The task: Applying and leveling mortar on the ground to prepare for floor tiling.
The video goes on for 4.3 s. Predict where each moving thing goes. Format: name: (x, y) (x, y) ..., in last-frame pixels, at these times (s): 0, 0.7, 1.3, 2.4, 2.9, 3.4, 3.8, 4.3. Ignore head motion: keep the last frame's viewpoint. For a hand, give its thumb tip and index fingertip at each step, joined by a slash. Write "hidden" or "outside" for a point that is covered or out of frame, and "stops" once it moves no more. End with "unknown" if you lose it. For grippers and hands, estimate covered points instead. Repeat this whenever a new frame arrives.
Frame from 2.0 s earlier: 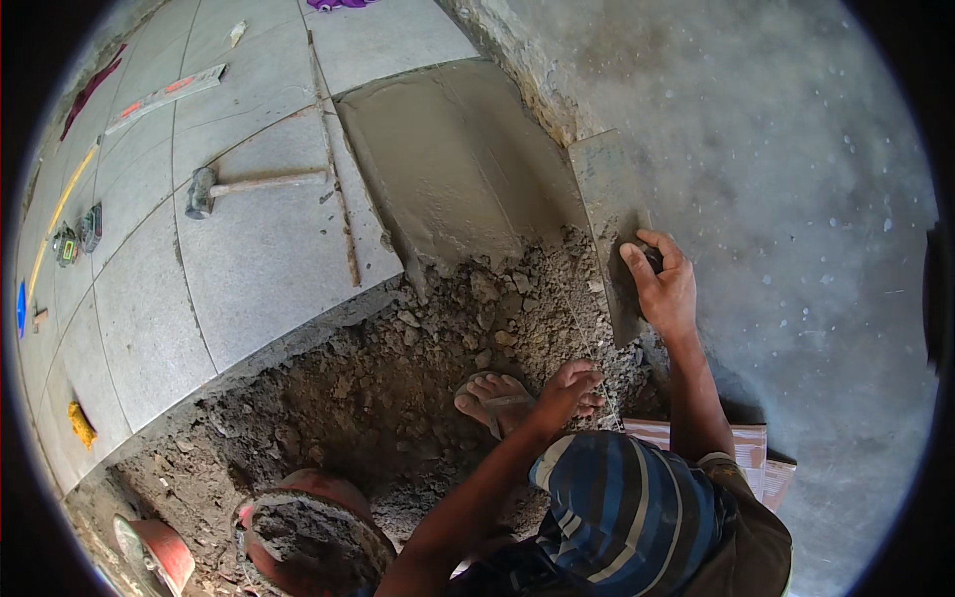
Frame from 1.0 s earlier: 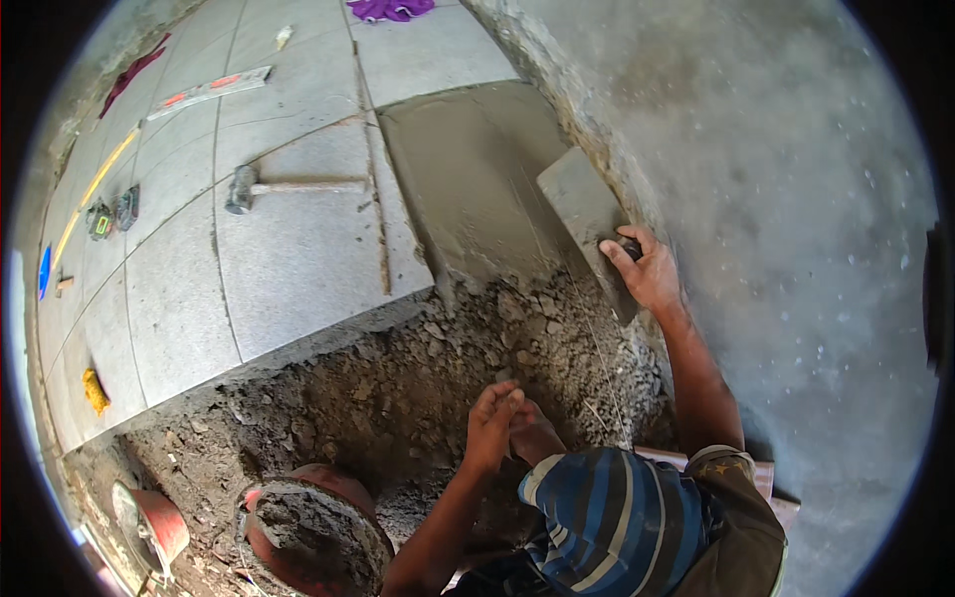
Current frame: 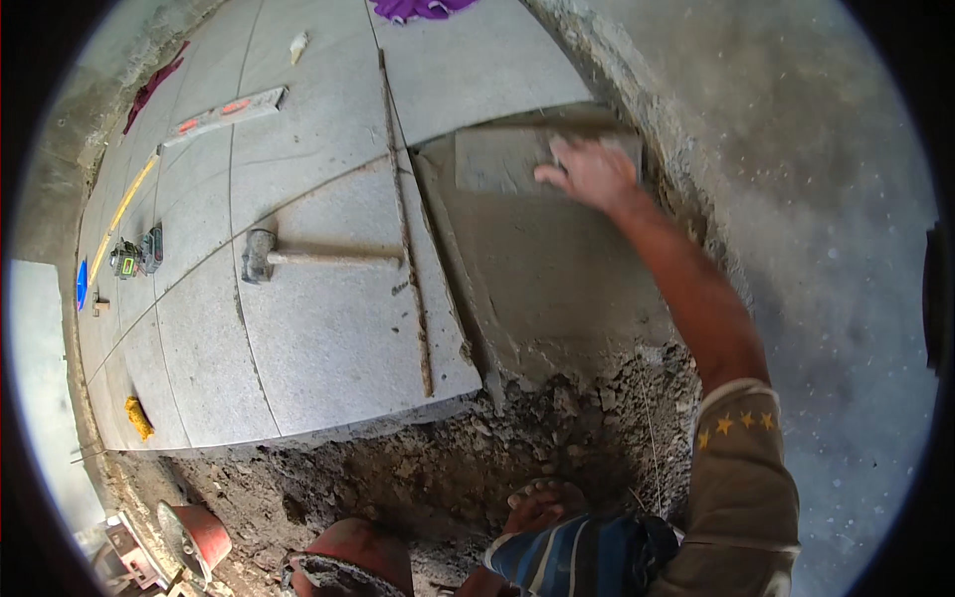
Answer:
rectangular steel trowel: (546, 161) (593, 323) (554, 401) (554, 367) (543, 366) (613, 326) (612, 344) (644, 248)
left hand: (553, 507)/(551, 495) (540, 518)/(546, 501) (375, 518)/(373, 476) (411, 537)/(410, 509) (434, 578)/(431, 559) (463, 551)/(454, 529) (467, 549)/(471, 522) (484, 555)/(472, 524)
right hand: (538, 175)/(561, 151) (594, 315)/(610, 301) (536, 409)/(548, 392) (537, 380)/(565, 356) (538, 385)/(543, 390) (615, 338)/(618, 335) (624, 352)/(619, 365) (657, 240)/(649, 260)

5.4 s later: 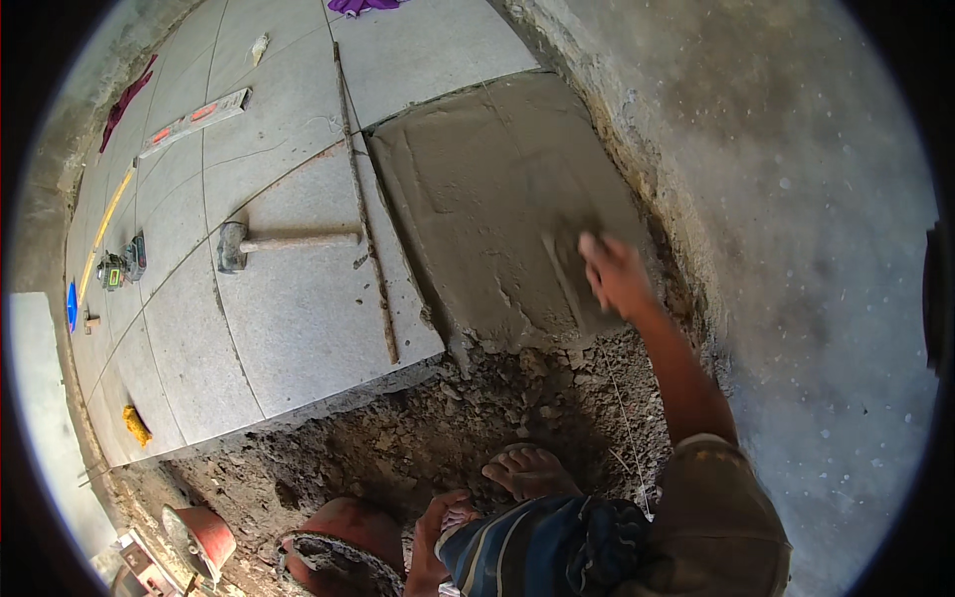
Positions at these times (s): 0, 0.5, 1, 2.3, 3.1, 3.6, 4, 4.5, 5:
rectangular steel trowel: (576, 242) (607, 256) (510, 307) (513, 188) (545, 273) (475, 299) (452, 238) (593, 237) (549, 226)
left hand: (478, 521)/(465, 495) (474, 515)/(463, 496) (479, 525)/(465, 500) (468, 539)/(456, 505) (476, 535)/(457, 510) stops
right hand: (585, 246)/(594, 264) (617, 261)/(617, 286) (522, 330)/(533, 335) (513, 168)/(528, 181) (545, 260)/(556, 272) (487, 285)/(500, 304) (452, 226)/(474, 233) (600, 211)/(599, 239) (567, 213)/(585, 208)

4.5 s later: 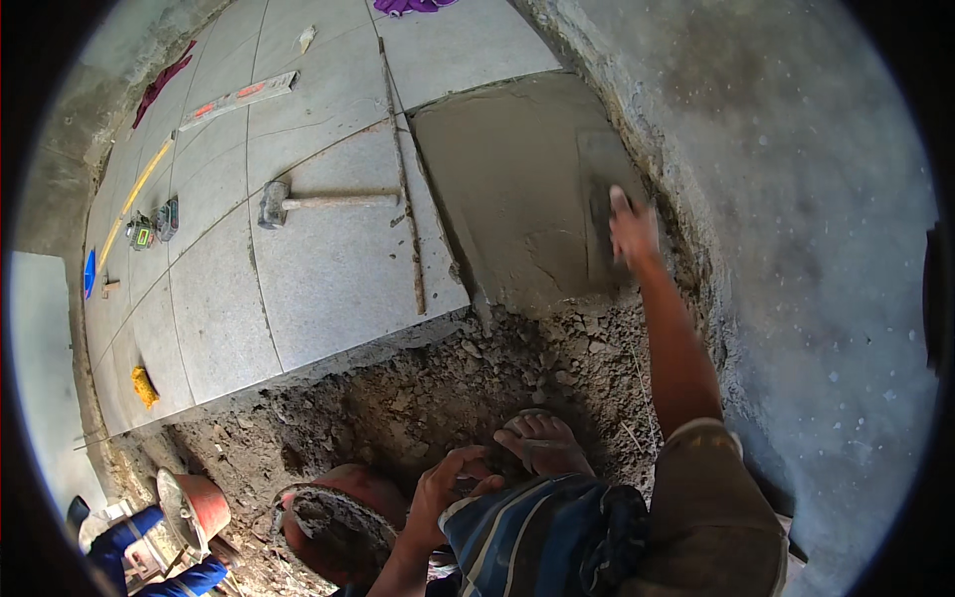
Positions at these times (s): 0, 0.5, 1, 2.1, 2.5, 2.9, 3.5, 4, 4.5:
rectangular steel trowel: (607, 207) (568, 190) (515, 179) (537, 296) (585, 321) (454, 385) stops
right hand: (613, 190)/(613, 217) (584, 184)/(600, 185) (517, 167)/(528, 159) (545, 304)/(556, 289) (587, 343)/(597, 323) (485, 394)/(490, 364) (644, 375)/(651, 376) (657, 369)/(658, 369) (670, 352)/(659, 364)

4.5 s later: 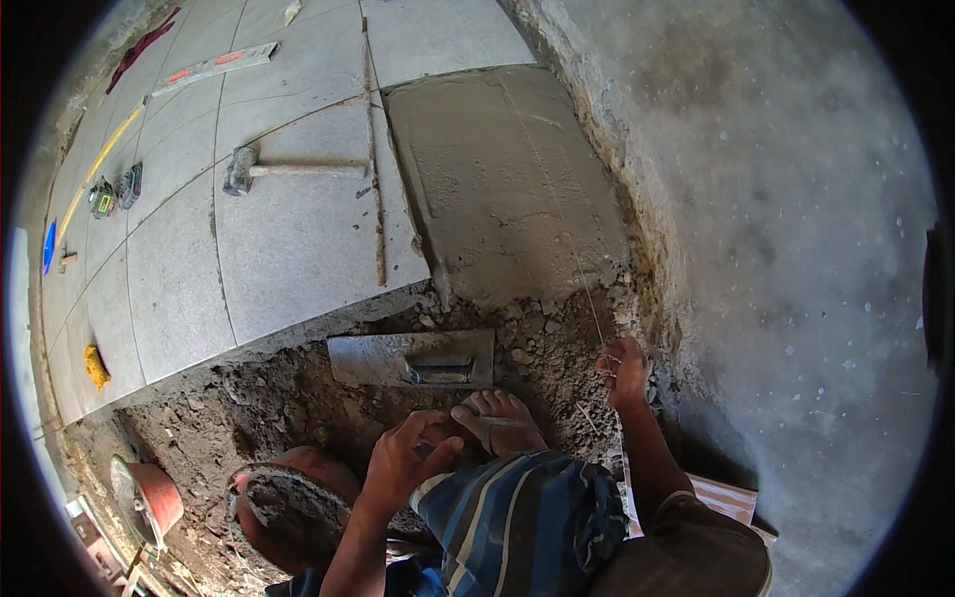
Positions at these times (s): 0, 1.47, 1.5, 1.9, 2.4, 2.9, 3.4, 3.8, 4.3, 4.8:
rectangular steel trowel: (412, 360) (412, 360) (412, 360) (412, 360) (413, 359) (540, 276) (609, 266) (593, 214) (544, 132) (523, 143)
thin white guide string: (597, 325) (612, 325) (613, 325) (561, 299) stops
left hand: (459, 446)/(443, 420) (464, 446)/(449, 423) (464, 446)/(449, 422) (466, 447)/(450, 421) (466, 448)/(450, 425) (458, 449)/(443, 425) (460, 447)/(443, 424) (457, 453)/(442, 433) (455, 451)/(439, 432) (435, 478)/(419, 454)
right hand: (625, 336)/(614, 348) (621, 344)/(617, 349) (624, 345)/(620, 348) (618, 332)/(613, 336) (455, 380)/(465, 344) (547, 297)/(561, 275) (618, 269)/(631, 263) (600, 215)/(615, 212) (554, 123)/(571, 122) (529, 138)/(543, 137)

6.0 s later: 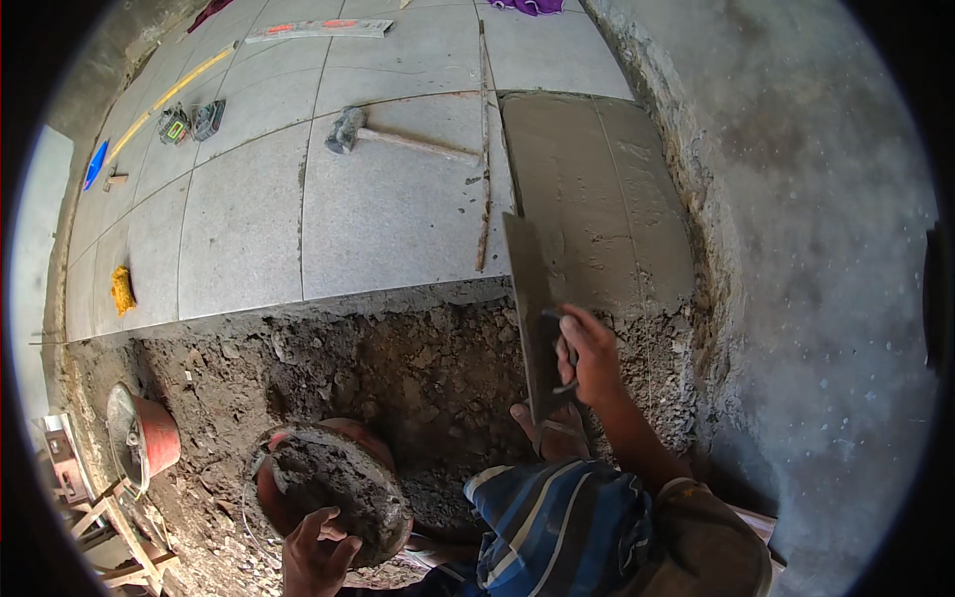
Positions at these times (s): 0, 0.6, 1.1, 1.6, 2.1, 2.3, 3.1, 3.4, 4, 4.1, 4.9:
rectangular steel trowel: (534, 325) (545, 313) (550, 233) (590, 295) (449, 374) (462, 384) (403, 386) (406, 387) (403, 372) (425, 349) (463, 449)
red bucket of dark mortar: (330, 490) (330, 490) (330, 490) (330, 490) (337, 486) (335, 487) (330, 490) (321, 488) (346, 480) (356, 480) (378, 487)
left hand: (356, 540)/(339, 512) (367, 532)/(345, 504) (358, 521)/(343, 495) (253, 506)/(241, 493) (244, 483)/(260, 479) (264, 480)/(255, 484) (235, 484)/(250, 473) (228, 486)/(240, 475) (248, 478)/(261, 493) (258, 476)/(268, 499) (317, 483)/(321, 502)
right hand: (565, 320)/(554, 311) (583, 300)/(572, 289) (554, 237)/(571, 224) (601, 329)/(614, 304) (491, 416)/(494, 372) (485, 407)/(495, 369) (409, 403)/(415, 375) (407, 404)/(412, 377) (426, 388)/(435, 368) (455, 379)/(460, 353) (462, 480)/(469, 451)

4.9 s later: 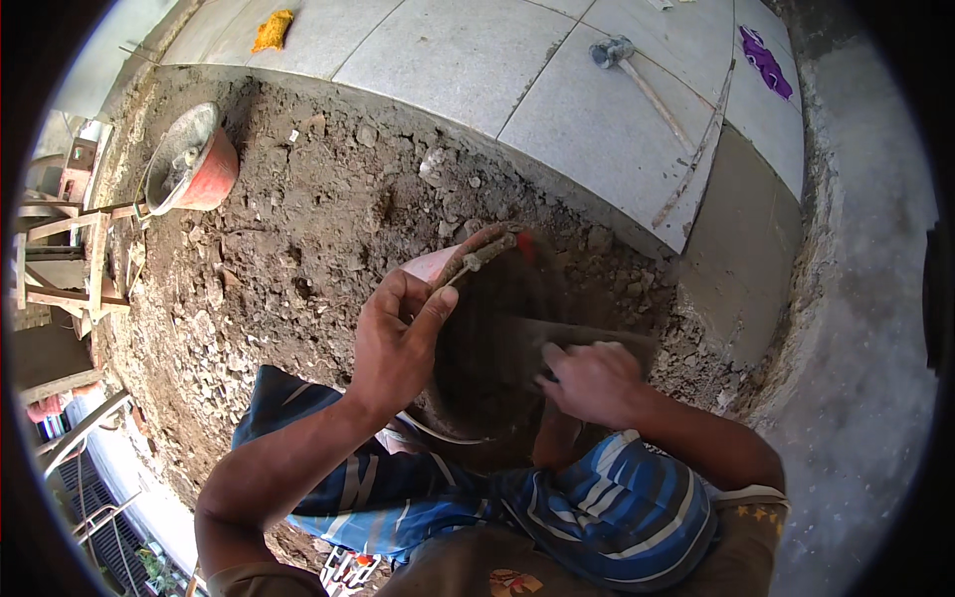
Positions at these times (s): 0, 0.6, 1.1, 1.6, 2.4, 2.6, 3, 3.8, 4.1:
rectangular steel trowel: (567, 352) (526, 356) (516, 363) (637, 337) (702, 306) (701, 317) (693, 289) (710, 277) (677, 335)
red bucket of dark mortar: (477, 337) (488, 331) (471, 326) (457, 323) (454, 325) (446, 324) stops
left hand: (446, 290)/(426, 314) (410, 285)/(402, 301) (373, 272)/(368, 290) (355, 268)/(353, 274) (350, 268)/(342, 286) (347, 265)/(342, 277) (341, 256)/(338, 263) (350, 253)/(338, 275) (348, 252)/(341, 266)
right hand: (550, 379)/(566, 358) (510, 388)/(521, 365) (526, 391)/(527, 365) (649, 372)/(650, 348) (703, 317)/(710, 319) (706, 324)/(713, 323) (698, 299)/(704, 303) (712, 284)/(719, 286) (678, 343)/(686, 342)

